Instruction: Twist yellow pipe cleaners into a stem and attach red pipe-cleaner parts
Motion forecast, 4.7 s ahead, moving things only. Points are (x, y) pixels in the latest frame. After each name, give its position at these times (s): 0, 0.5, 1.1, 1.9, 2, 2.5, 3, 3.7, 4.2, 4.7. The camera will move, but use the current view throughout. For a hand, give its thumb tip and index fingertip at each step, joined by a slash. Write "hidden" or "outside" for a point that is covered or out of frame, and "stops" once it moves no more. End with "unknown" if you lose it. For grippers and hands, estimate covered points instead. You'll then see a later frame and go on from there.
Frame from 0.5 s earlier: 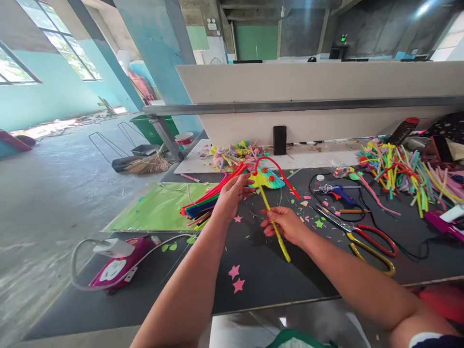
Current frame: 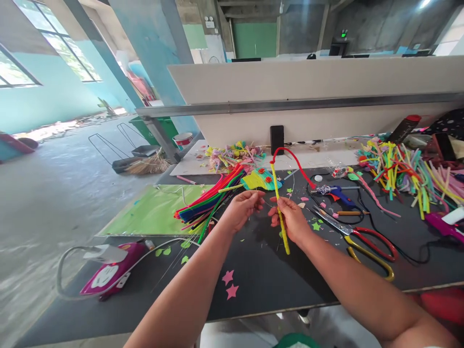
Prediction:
yellow pipe-cleaner stem with red pipe cleaner attached: (278, 196) (276, 197) (269, 196) (265, 195) (265, 195) (265, 195) (266, 195) (269, 195) stops
thin metal wire: (260, 196) (274, 205) (275, 195) (282, 194) (282, 195) (284, 195) stops
left hand: (259, 194)/(263, 194) (273, 208)/(272, 211) (272, 205)/(272, 211) (273, 206)/(273, 203) stops
right hand: (277, 199)/(273, 201) (278, 201)/(276, 203) (272, 205)/(274, 187) (284, 197)/(280, 198) (283, 197)/(280, 199) (283, 196)/(279, 202) (283, 197)/(280, 204) (295, 189)/(290, 192) (288, 194)/(283, 197) (287, 195)/(282, 199)

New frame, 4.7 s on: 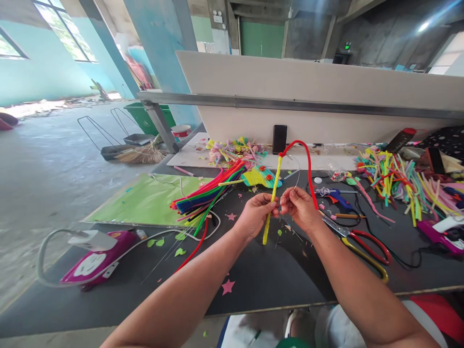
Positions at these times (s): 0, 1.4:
right hand: (291, 192)/(286, 196) (302, 185)/(297, 194)

